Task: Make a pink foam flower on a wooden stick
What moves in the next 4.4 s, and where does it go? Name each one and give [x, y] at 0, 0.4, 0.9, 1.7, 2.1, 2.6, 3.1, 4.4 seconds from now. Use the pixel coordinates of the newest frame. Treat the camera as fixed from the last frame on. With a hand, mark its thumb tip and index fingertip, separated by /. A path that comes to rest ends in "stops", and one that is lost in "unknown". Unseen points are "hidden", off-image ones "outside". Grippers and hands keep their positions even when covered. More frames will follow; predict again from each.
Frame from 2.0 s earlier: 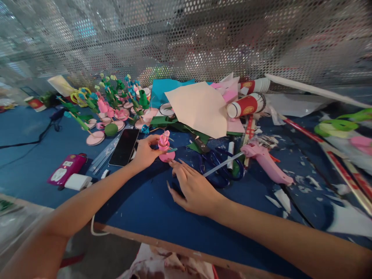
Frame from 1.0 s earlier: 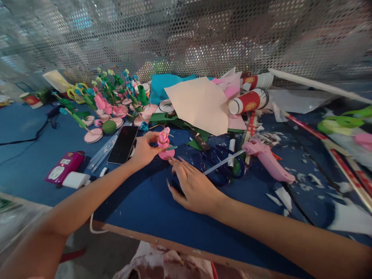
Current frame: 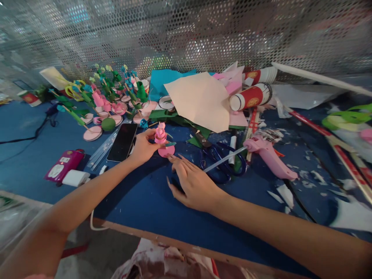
left hand: [169, 144]/[164, 137] [168, 144]/[165, 136] [169, 144]/[166, 136] [171, 145]/[166, 138] [172, 146]/[167, 138] [172, 146]/[168, 136] [169, 146]/[170, 134] [166, 142]/[164, 129]
right hand: [171, 182]/[169, 175] [171, 181]/[169, 176] [170, 182]/[170, 176] [172, 180]/[169, 175] [171, 181]/[169, 175] [170, 159]/[184, 133] [156, 144]/[165, 129] [157, 155]/[161, 141]

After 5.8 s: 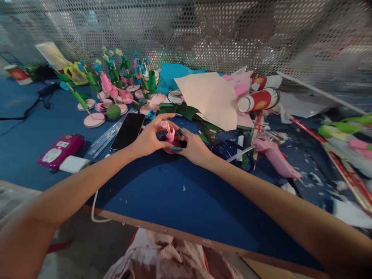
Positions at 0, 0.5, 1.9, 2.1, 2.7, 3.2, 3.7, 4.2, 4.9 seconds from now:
pink foam flower on a stick: [169, 133] [169, 133] [176, 131] [177, 132] [176, 131] [177, 133] [175, 131] [177, 130] [172, 135]
left hand: [177, 147]/[177, 118] [176, 141]/[175, 125] [178, 139]/[177, 136] [179, 138]/[177, 137] [178, 138]/[178, 136] [180, 141]/[179, 134] [180, 139]/[176, 134] [179, 142]/[178, 126] [172, 149]/[177, 114]
right hand: [166, 151]/[172, 138] [166, 150]/[170, 135] [170, 149]/[172, 135] [169, 149]/[171, 135] [168, 150]/[169, 136] [167, 151]/[167, 133] [168, 151]/[173, 131] [166, 154]/[172, 131] [178, 151]/[177, 122]

